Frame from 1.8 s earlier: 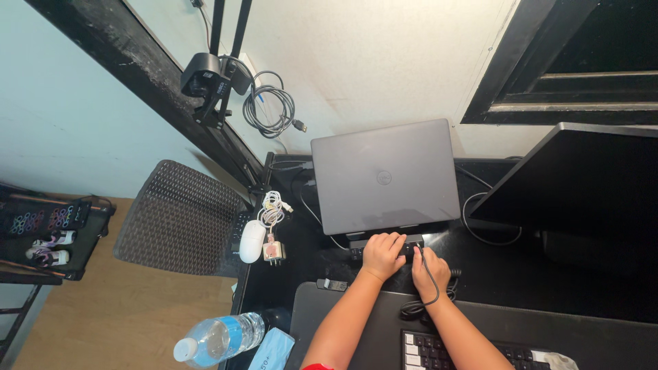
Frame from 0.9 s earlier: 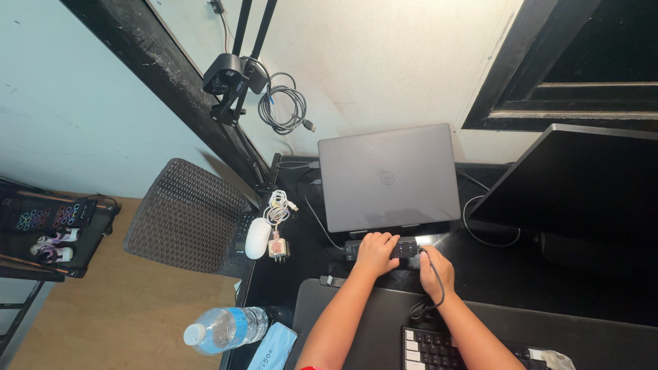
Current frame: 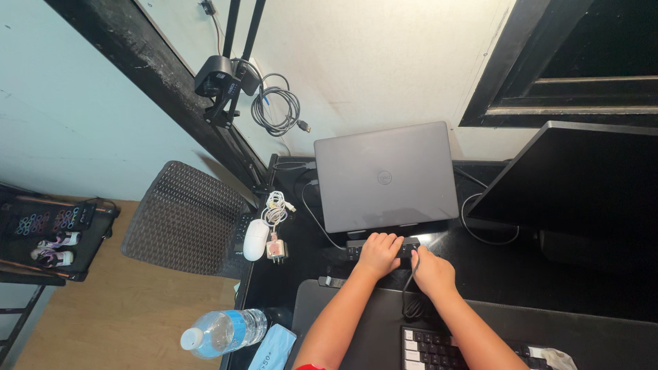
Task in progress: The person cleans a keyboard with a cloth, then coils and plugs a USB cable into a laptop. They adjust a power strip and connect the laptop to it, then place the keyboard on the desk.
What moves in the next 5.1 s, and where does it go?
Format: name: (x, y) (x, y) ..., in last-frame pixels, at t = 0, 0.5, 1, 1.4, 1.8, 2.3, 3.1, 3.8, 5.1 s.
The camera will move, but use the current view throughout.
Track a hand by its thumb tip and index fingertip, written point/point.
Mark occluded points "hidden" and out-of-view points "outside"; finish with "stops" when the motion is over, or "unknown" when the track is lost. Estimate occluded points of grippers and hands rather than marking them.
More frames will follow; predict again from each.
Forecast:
black USB hub power strip: (382, 250) (383, 249) (389, 235) (384, 233) (380, 237) (375, 236) (392, 233) (381, 233) (368, 240)
black coiled USB cable: (413, 301) (434, 298) (434, 298) (434, 298) (434, 298) (434, 298) (428, 284) (423, 282) (404, 281)
left hand: (395, 259)/(401, 238) (398, 261)/(402, 236) (408, 247)/(405, 226) (410, 240)/(404, 223) (406, 242)/(398, 224) (402, 240)/(398, 224) (385, 245)/(379, 230) (366, 233)/(349, 228) (397, 244)/(388, 223)
right hand: (413, 252)/(420, 258) (422, 259)/(421, 254) outside outside (535, 366)/(535, 345) (432, 284)/(429, 272) (413, 227)/(412, 226) (414, 226)/(413, 222) (431, 209)/(403, 212)

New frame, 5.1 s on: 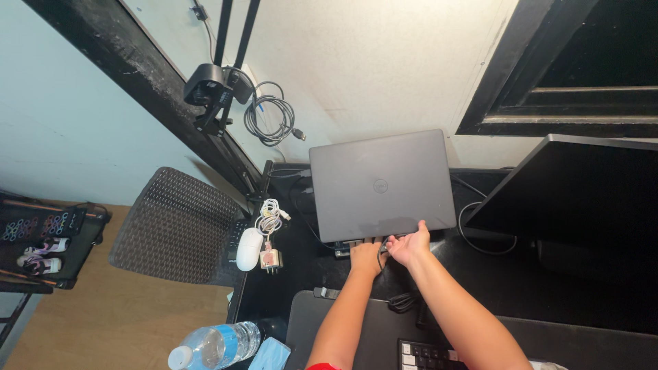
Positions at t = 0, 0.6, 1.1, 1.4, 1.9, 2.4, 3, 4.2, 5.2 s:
black USB hub power strip: (360, 250) (361, 247) (360, 255) (348, 275) (341, 263) (336, 262) (359, 269) (355, 248) (363, 244)
left hand: (389, 253)/(380, 231) (390, 249)/(381, 226) (391, 269)/(382, 245) (381, 279)/(360, 258) (372, 279)/(364, 243) (368, 278)/(365, 246) (353, 281)/(346, 250) (341, 258)/(319, 244) (337, 241)/(322, 234)
right hand: (423, 218)/(395, 220) (425, 215)/(398, 220) (411, 217)/(396, 224) (405, 222)/(394, 227) (371, 222)/(361, 221) (374, 216)/(363, 216) (373, 255)/(380, 248) (387, 246)/(403, 226) (388, 250)/(396, 245)

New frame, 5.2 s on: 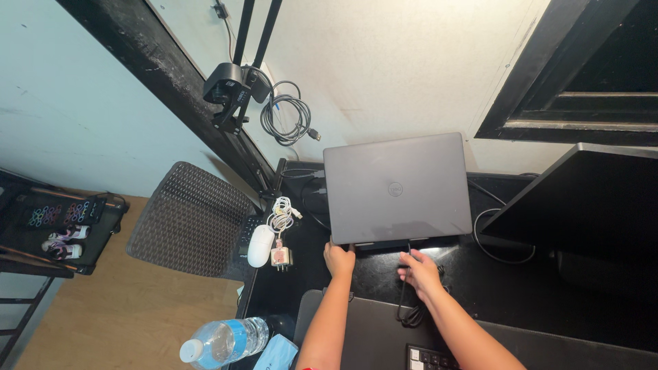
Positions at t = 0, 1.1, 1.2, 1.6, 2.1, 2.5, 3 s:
black and white keyboard: (437, 360) (437, 360) (437, 360) (437, 360) outside outside outside
left hand: (352, 242)/(338, 234) (357, 264)/(345, 249) (359, 286)/(353, 269) (395, 355)/(392, 335) outside/(440, 369) outside outside
right hand: (404, 254)/(412, 249) (421, 283)/(432, 262) (435, 310)/(445, 287) outside outside outside outside

